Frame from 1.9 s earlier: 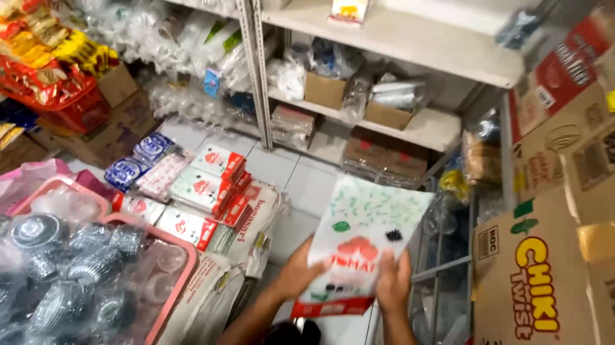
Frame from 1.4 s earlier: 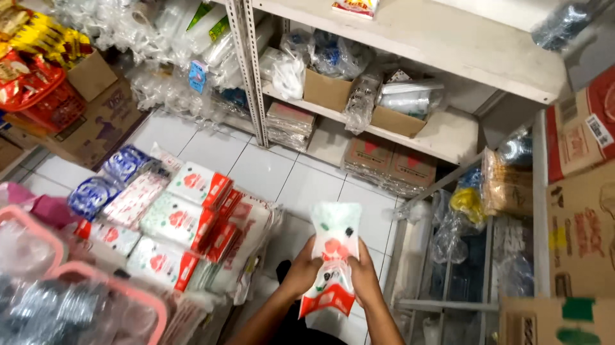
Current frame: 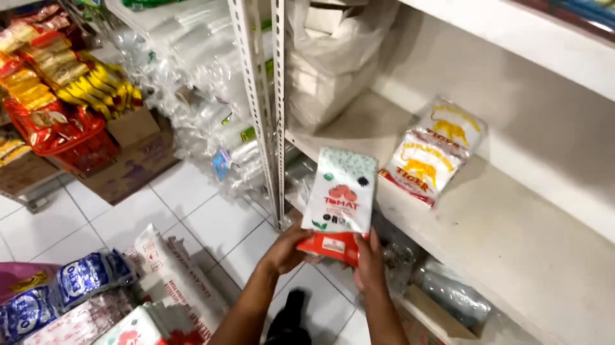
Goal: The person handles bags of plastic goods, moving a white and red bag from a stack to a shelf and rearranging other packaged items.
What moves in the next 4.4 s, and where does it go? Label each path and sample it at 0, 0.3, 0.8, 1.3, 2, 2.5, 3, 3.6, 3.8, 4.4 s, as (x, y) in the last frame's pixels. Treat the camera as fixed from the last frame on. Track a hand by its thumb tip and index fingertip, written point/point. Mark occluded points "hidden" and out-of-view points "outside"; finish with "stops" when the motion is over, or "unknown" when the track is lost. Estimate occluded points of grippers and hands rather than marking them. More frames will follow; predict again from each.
white and red TOMAT bag pack: (340, 203) (341, 195) (352, 186) (364, 160) (368, 142) (356, 135) (356, 135) hidden hidden hidden
left hand: (311, 227)/(317, 211) (312, 197)/(316, 179) (304, 169)/(311, 153) (317, 153)/(323, 137) (322, 155)/(326, 138) (278, 263)/(279, 254) outside outside outside unknown
right hand: (357, 231)/(357, 220) (358, 208)/(360, 198) (347, 182)/(355, 173) (352, 149)/(357, 142) (351, 145)/(368, 129) (316, 269)/(310, 266) (249, 319)/(241, 297) outside outside outside

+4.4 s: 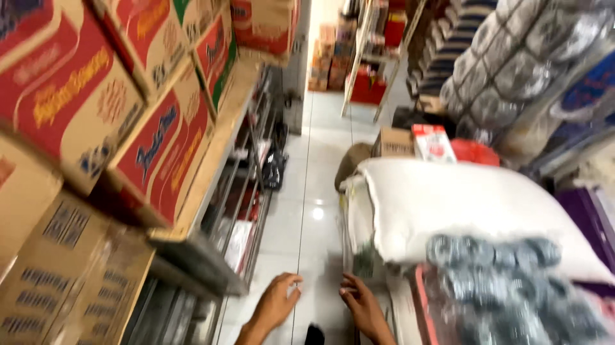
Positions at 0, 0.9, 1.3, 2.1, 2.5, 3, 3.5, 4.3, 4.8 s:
white and red TOMAT bag pack: (433, 145) (433, 145) (433, 145) (433, 145) (433, 145) (392, 146) (392, 118) (227, 227) (248, 273)
left hand: (300, 289)/(301, 278) (254, 185)/(254, 177) (272, 148)/(273, 144) (349, 101)/(352, 103) (381, 108)/(387, 102) (378, 116)/(386, 116) (398, 97)/(408, 99) (252, 151)/(246, 154) (275, 240)/(269, 266)
right hand: (345, 287)/(346, 275) (283, 172)/(288, 164) (292, 166)/(298, 161) (384, 119)/(392, 128) (386, 122)/(402, 132) (367, 125)/(375, 139) (370, 116)/(366, 123) (209, 189)/(216, 212) (222, 249)/(232, 277)

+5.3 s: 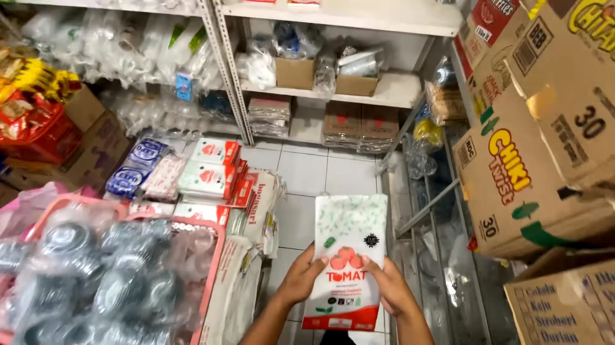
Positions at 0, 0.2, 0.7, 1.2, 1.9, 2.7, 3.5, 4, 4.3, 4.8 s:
white and red TOMAT bag pack: (346, 263) (355, 233) (346, 168) (333, 129) (306, 87) (279, 14) outside (288, 4) outside outside
left hand: (326, 255)/(333, 238) (339, 222)/(343, 205) (337, 150)/(328, 139) (335, 125)/(322, 109) (299, 72)/(294, 56) outside outside outside outside (259, 4)/outside
right hand: (365, 256)/(356, 250) (368, 218)/(361, 216) (373, 177)/(367, 169) (358, 120)/(354, 113) (320, 69)/(318, 64) outside outside outside outside outside

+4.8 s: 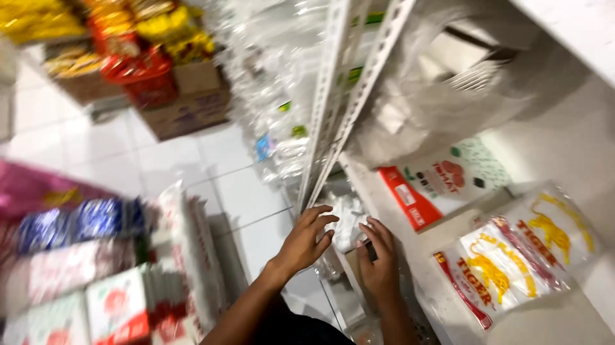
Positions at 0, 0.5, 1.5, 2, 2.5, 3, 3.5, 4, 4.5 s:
left hand: (331, 234)/(336, 220) (260, 332)/(258, 314) outside outside outside unknown
right hand: (360, 242)/(363, 225) (285, 300)/(279, 283) outside outside outside unknown

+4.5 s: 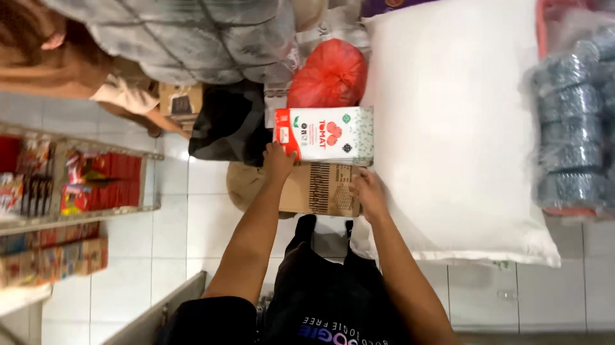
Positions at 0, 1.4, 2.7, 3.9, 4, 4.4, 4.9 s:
white and red TOMAT bag pack: (324, 134) outside outside outside outside outside outside
left hand: (293, 153)/(277, 143) (457, 331)/(475, 338) outside outside outside outside outside
right hand: (356, 177)/(356, 170) outside outside outside outside outside outside

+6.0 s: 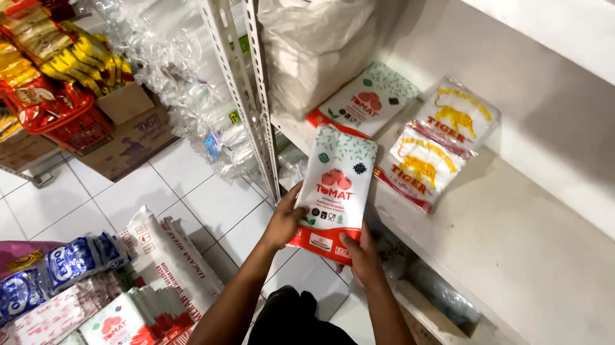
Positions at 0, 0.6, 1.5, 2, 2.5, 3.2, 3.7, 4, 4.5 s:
white and red TOMAT bag pack: (334, 193) (330, 143) (350, 101) (342, 91) (340, 103) hidden hidden hidden hidden
left hand: (306, 208)/(305, 181) (286, 147)/(296, 133) (300, 133)/(307, 113) (291, 126)/(295, 113) (245, 205)/(247, 198) outside outside outside outside
right hand: (343, 233)/(348, 214) (326, 198)/(338, 178) (342, 140)/(358, 124) (330, 137)/(344, 120) (268, 224)/(265, 217) (232, 331)/(222, 315) outside outside outside

